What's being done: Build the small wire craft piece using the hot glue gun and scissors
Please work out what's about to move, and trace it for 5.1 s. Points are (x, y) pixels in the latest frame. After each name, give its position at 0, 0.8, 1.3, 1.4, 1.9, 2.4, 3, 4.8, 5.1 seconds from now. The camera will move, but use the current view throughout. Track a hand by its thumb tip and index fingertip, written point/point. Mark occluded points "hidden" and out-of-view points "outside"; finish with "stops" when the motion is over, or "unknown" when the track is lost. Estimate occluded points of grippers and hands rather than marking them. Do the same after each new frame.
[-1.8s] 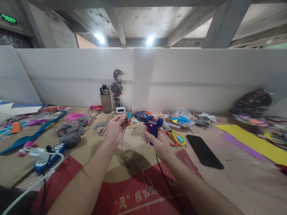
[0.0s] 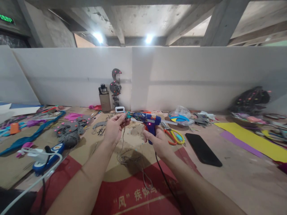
blue hot glue gun: (149, 121) (149, 120) (152, 119) (151, 122) (145, 131) hidden hidden (145, 135) (145, 135)
small teal craft piece with gray string: (128, 115) (128, 115) (126, 114) (126, 114) (135, 119) (143, 123) (145, 126) stops
left hand: (126, 115)/(126, 115) (126, 115)/(126, 115) (123, 113)/(122, 113) (123, 113)/(123, 113) (133, 120)/(133, 118) (141, 123)/(141, 122) (145, 124)/(143, 125) (123, 122)/(120, 124) (129, 121)/(129, 124)
right hand: (144, 130)/(145, 129) (144, 130)/(145, 129) (148, 127)/(148, 125) (147, 127)/(147, 126) (148, 125)/(150, 126) (145, 126)/(145, 126) (147, 127)/(147, 129) (149, 124)/(149, 126) (149, 125)/(149, 126)

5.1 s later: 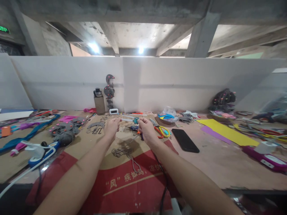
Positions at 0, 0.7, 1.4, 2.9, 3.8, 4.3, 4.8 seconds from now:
left hand: (121, 118)/(121, 121) (123, 122)/(122, 127) (123, 117)/(122, 123) (130, 122)/(127, 120) (133, 124)/(134, 122) (133, 125)/(134, 123) (130, 124)/(131, 123)
right hand: (137, 119)/(138, 122) (135, 122)/(136, 123) (135, 122)/(136, 124) (136, 121)/(137, 123) (135, 122)/(135, 124) (134, 124)/(134, 125) (133, 125)/(132, 122)

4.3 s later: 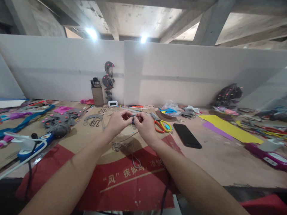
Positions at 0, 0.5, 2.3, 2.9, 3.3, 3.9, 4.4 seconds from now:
blue hot glue gun: hidden hidden hidden (139, 105) (135, 109) stops
small teal craft piece with gray string: (133, 118) (132, 117) (120, 108) stops
left hand: (133, 118)/(134, 116) (130, 117)/(131, 116) (119, 107)/(117, 107) stops

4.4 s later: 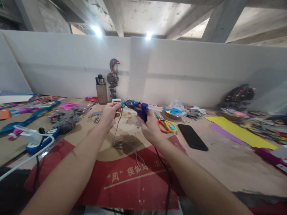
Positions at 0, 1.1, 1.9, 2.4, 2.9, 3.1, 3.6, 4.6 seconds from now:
blue hot glue gun: (139, 108) (139, 108) (140, 107) (141, 107) (142, 107) (143, 107) (138, 110) (144, 124)
small teal craft piece with gray string: (123, 105) (123, 105) (123, 105) (122, 105) (123, 105) (123, 105) (121, 105) (135, 111)
left hand: (123, 104)/(121, 105) (124, 103)/(121, 105) (124, 104)/(122, 105) (123, 104)/(121, 105) (123, 104)/(121, 105) (123, 104)/(121, 105) (121, 104)/(119, 104) (133, 111)/(133, 111)

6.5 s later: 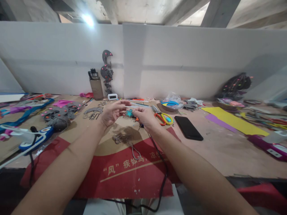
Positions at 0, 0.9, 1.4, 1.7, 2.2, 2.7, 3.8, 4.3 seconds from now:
left hand: (124, 106)/(128, 102) (121, 110)/(122, 112) (119, 107)/(119, 113) (119, 104)/(118, 112) (125, 104)/(122, 104) (126, 106)/(122, 105) (127, 106)/(124, 105) (127, 105)/(125, 105)

